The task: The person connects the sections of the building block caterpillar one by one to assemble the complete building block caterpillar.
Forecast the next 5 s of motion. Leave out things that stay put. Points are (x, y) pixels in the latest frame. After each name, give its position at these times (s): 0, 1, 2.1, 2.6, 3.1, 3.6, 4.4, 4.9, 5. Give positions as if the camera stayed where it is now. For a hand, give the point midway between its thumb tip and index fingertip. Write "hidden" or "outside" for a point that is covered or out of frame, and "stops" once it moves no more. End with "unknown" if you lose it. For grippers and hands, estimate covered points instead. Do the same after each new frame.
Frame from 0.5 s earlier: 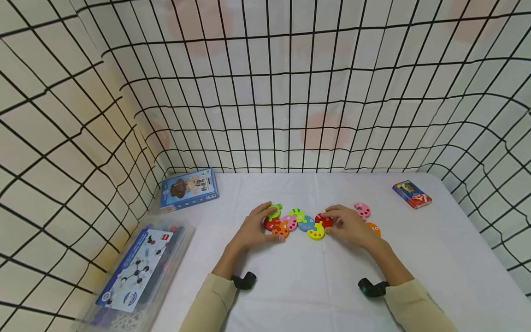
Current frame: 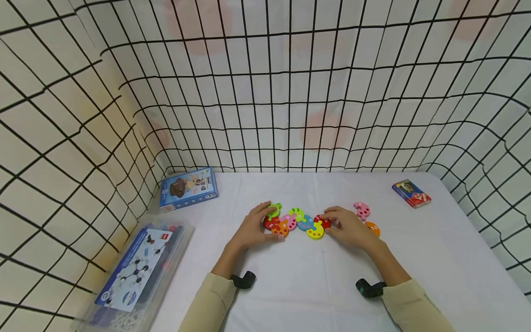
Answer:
pink caterpillar block: (362, 209) (363, 209) (363, 210) (359, 208) (348, 207) (335, 208) (330, 215) stops
right hand: (326, 224) (359, 208) (364, 210) (362, 210) (353, 209) (340, 210) (333, 216) (341, 215) (348, 215)

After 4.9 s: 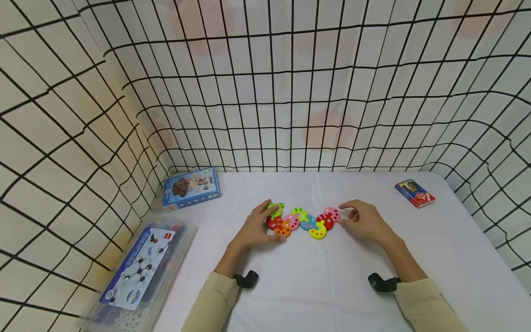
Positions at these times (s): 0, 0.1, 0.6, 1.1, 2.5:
orange caterpillar block: (373, 231) (373, 231) (373, 231) (375, 231) (351, 220)
right hand: (344, 215) (351, 215) (369, 222) (373, 230) (353, 220)

